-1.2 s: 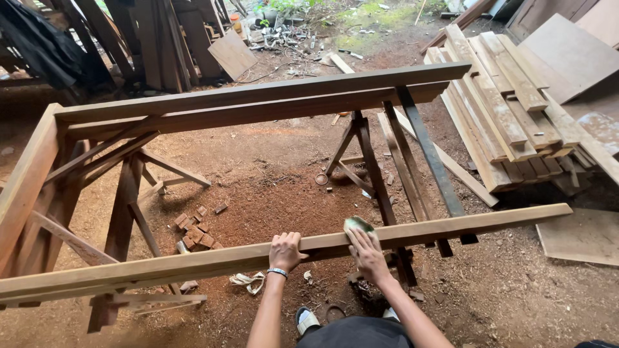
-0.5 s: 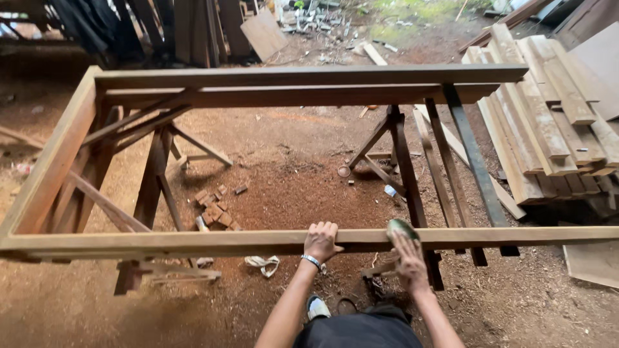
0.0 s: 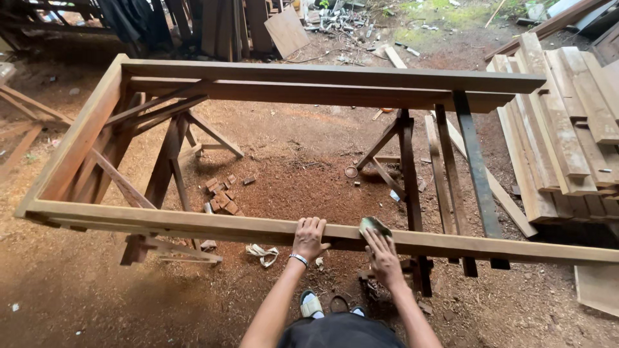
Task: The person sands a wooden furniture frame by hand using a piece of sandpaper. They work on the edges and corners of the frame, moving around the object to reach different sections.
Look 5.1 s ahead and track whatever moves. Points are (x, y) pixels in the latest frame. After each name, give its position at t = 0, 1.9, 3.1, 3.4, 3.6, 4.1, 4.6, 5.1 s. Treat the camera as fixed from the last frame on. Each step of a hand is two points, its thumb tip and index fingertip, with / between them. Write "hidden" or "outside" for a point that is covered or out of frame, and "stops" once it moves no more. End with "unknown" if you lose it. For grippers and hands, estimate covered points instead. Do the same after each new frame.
folded green and white sandpaper: (374, 228) (382, 230) (336, 223) (293, 217) (316, 224) (284, 217) (327, 222) (333, 220)
left hand: (330, 246)/(324, 224) (267, 225)/(261, 220) (268, 227)/(261, 221) (265, 229)/(258, 218) (265, 232)/(258, 218) (266, 228)/(259, 218) stops
right hand: (369, 247)/(369, 230) (368, 241)/(373, 226) (324, 227)/(329, 215) (282, 228)/(287, 215) (307, 241)/(310, 225) (275, 234)/(277, 219) (314, 228)/(319, 217) (319, 226)/(327, 215)

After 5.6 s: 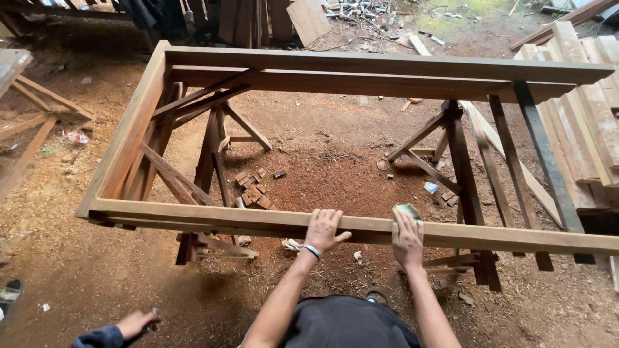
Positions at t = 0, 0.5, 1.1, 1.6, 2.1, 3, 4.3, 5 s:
folded green and white sandpaper: (406, 214) (397, 211) (425, 216) (396, 209) (382, 207) (342, 209) (396, 212) (402, 217)
left hand: (351, 235)/(339, 212) (334, 232)/(322, 213) (335, 234)/(324, 214) (329, 231)/(319, 211) (326, 229)/(318, 209) (314, 221)/(317, 209) (312, 219)/(314, 210) (328, 235)/(320, 212)
right hand: (396, 223)/(398, 209) (388, 228)/(387, 213) (411, 226)/(416, 211) (385, 219)/(385, 207) (371, 219)/(373, 206) (332, 227)/(333, 212) (385, 224)/(386, 213) (384, 227)/(390, 212)

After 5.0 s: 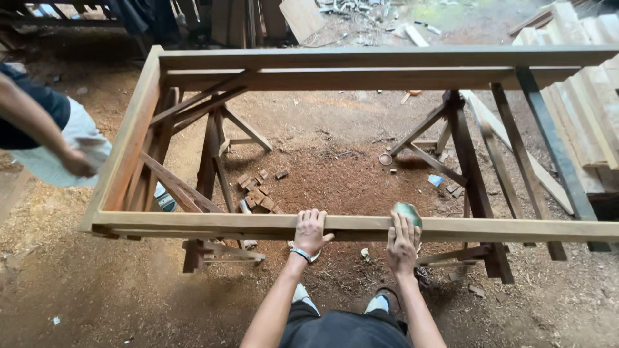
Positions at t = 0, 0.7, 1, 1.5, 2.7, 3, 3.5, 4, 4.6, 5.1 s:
folded green and white sandpaper: (406, 215) (378, 215) (354, 223) (343, 220) (290, 222) (328, 216) (308, 216) (276, 211) (231, 203) (199, 201)
left hand: (333, 237)/(324, 214) (325, 244)/(322, 222) (325, 245)/(322, 222) (325, 248)/(325, 222) (166, 210)/(164, 232) (170, 205)/(172, 224) (172, 199)/(173, 216) (179, 205)/(181, 209) (134, 202)/(119, 178) (139, 199)/(126, 175)
right hand: (389, 226)/(394, 210) (364, 221)/(370, 210) (347, 241)/(347, 223) (336, 238)/(335, 221) (284, 239)/(287, 225) (315, 214)/(320, 216) (295, 220)/(300, 210) (266, 219)/(270, 209) (220, 217)/(227, 208) (192, 216)/(198, 203)

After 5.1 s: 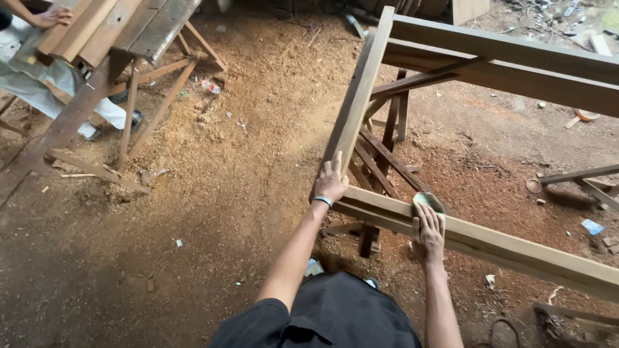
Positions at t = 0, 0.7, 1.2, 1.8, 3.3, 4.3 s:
folded green and white sandpaper: (427, 204) (456, 216) (395, 209) (358, 202) (371, 195) (331, 207)
left hand: (345, 177)/(338, 149) (343, 181)/(336, 156) (339, 189)/(335, 153) (338, 187)/(340, 185) (321, 177)/(326, 173) (321, 169)/(330, 165)
right hand: (419, 219)/(422, 205) (444, 236)/(445, 220) (383, 222)/(387, 208) (344, 216)/(352, 204) (352, 196)/(366, 190) (312, 211)/(326, 205)

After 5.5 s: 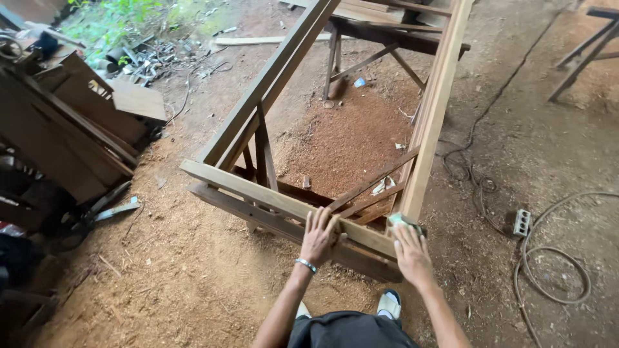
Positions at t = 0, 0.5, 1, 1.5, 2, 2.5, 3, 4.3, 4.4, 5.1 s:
folded green and white sandpaper: (401, 223) (408, 235) (393, 235) (384, 241) (389, 228) (388, 237) (381, 244) (384, 239) (386, 243) (391, 222)
left hand: (346, 235)/(337, 214) (317, 227)/(317, 204) (316, 225)/(323, 204) (314, 233)/(318, 210) (318, 233)/(315, 210) (309, 234)/(310, 209) (307, 232)/(307, 209) (312, 230)/(317, 213) (311, 226)/(321, 211) (313, 216)/(322, 200)
right hand: (395, 240)/(393, 225) (393, 250)/(400, 234) (382, 252)/(387, 235) (369, 255)/(375, 237) (370, 243)/(379, 228) (370, 238)/(381, 229) (371, 235)/(374, 238) (373, 237)/(376, 240) (372, 239)/(376, 233) (377, 235)/(381, 221)

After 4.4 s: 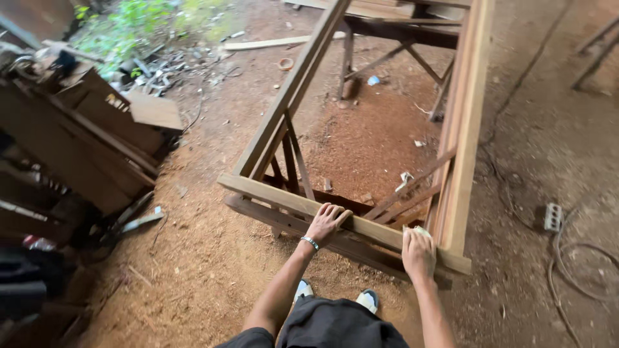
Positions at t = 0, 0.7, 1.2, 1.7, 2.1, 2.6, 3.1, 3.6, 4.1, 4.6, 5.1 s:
folded green and white sandpaper: (419, 235) (422, 213) (412, 209) (399, 228) (399, 224) (333, 197) (324, 194) (319, 188) (317, 193) (282, 193) (277, 193)
left hand: (340, 223)/(349, 208) (340, 213)/(349, 196) (347, 212)/(353, 194) (272, 250)/(274, 233) (226, 305)/(215, 298) (238, 279)/(234, 274) (247, 188)/(237, 177) (255, 175)/(243, 161) (252, 198)/(246, 170) (249, 202)/(249, 186) (243, 204)/(242, 188)
right hand: (404, 232)/(407, 226) (408, 228)/(410, 213) (397, 212)/(399, 202) (383, 223)/(389, 215) (382, 221)/(388, 212) (323, 209)/(326, 194) (313, 208)/(315, 194) (308, 190)/(312, 186) (303, 200)/(312, 190) (267, 205)/(278, 191) (261, 206)/(269, 191)

